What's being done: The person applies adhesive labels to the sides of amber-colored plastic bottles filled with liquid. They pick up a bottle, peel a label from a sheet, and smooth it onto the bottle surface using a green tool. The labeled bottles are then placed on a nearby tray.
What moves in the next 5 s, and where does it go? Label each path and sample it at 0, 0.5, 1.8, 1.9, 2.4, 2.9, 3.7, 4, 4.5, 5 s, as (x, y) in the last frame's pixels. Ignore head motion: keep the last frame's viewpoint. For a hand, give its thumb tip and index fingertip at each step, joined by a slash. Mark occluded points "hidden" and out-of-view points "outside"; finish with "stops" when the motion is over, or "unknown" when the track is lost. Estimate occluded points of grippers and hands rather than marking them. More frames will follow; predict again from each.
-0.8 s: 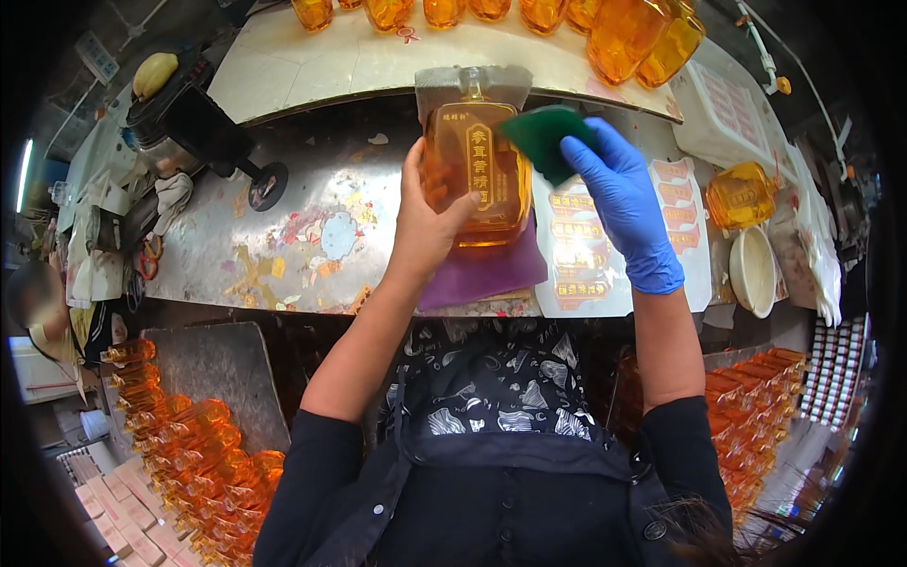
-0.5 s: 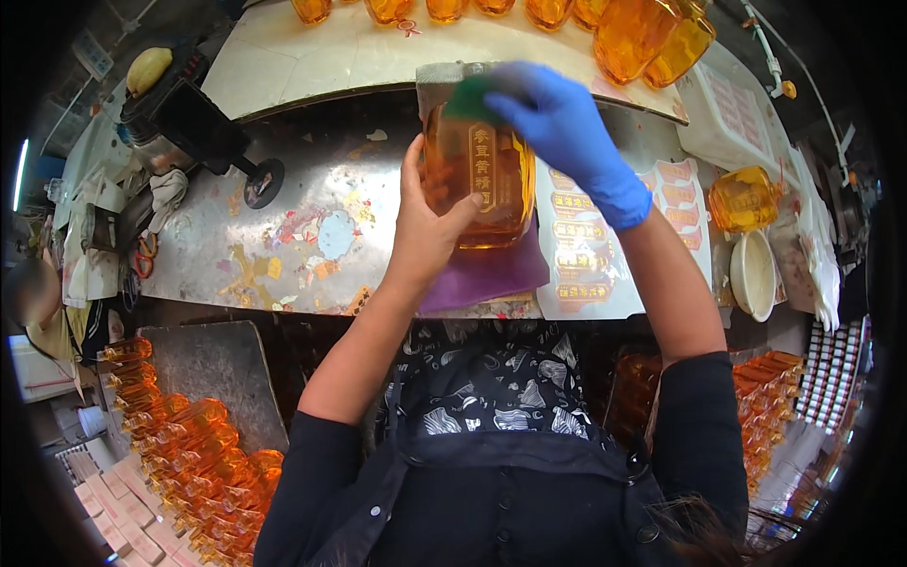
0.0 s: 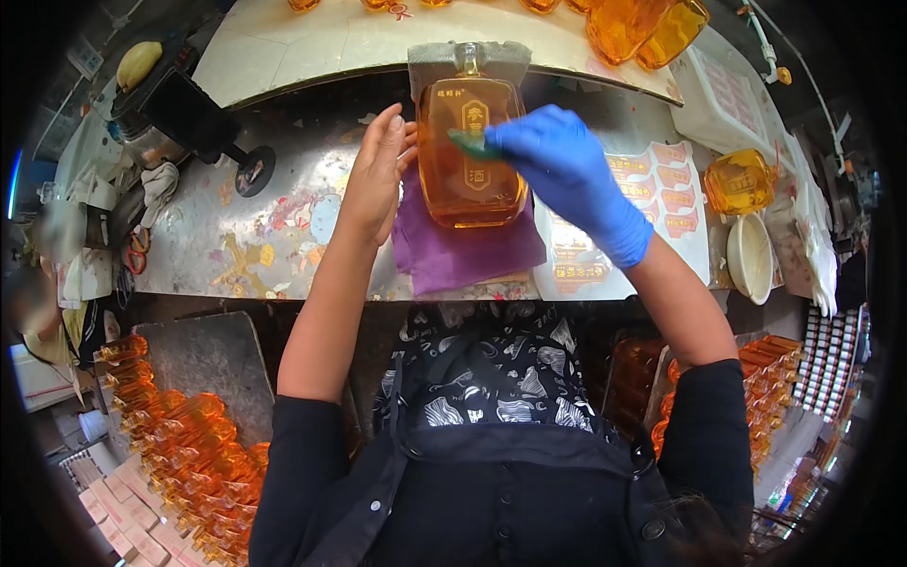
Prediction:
amber bottle: (472, 149) (468, 155) outside stops
amber bottle: hidden hidden (193, 444) (193, 444) (191, 420) (199, 283) (471, 148) (471, 149) stops
green squeegee card: (475, 145) (532, 42) (596, 224) (597, 256) (627, 296) (625, 307) (654, 324) (573, 225) (546, 241) (526, 253)
clear label with gold lettering: hidden hidden hidden hidden hidden hidden (641, 258) (525, 88) (481, 152) (474, 152)
left hand: (391, 121)/(403, 111) (447, 132)/(442, 134) (169, 382)/(154, 416) (170, 393)/(165, 427) (156, 372)/(161, 404) (133, 278)/(123, 265) (445, 95)/(443, 95) (424, 88)/(433, 94) (468, 106)/(438, 91) (462, 104)/(440, 91)
right hand: (513, 177)/(497, 161) (542, 55)/(547, 35) (579, 166)/(584, 205) (574, 192)/(585, 234) (632, 244)/(635, 224) (627, 262)/(631, 239) (653, 261)/(637, 247) (550, 145)/(528, 120) (503, 199)/(475, 172) (494, 175)/(515, 165)

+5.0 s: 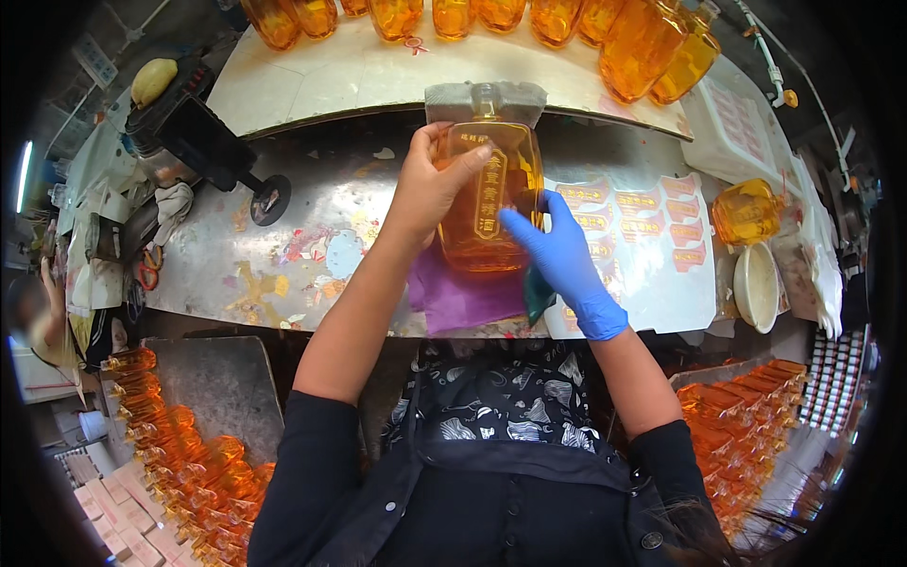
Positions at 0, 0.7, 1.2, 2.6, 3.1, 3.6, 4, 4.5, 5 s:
amber bottle: (488, 193) (489, 193) (489, 193) (488, 193) (490, 195) (488, 196) (350, 105) (303, 21) (258, 21)
green squeegee card: (537, 291) (535, 284) (535, 285) (573, 233) (495, 94) (473, 132) (634, 186) (608, 239) (533, 238)
left hand: (478, 142)/(455, 126) (474, 141)/(454, 125) (472, 145)/(457, 127) (464, 161)/(443, 139) (489, 206)/(459, 157) (423, 149)/(452, 156) (357, 121)/(337, 101) outside (211, 428)/(194, 457)
right hand: (508, 214)/(528, 202) (508, 212)/(518, 201) (505, 215)/(517, 201) (584, 184)/(554, 188) (498, 112)/(496, 94) (486, 139)/(479, 127) (627, 191)/(636, 170) (606, 250)/(613, 232) (553, 235)/(548, 214)

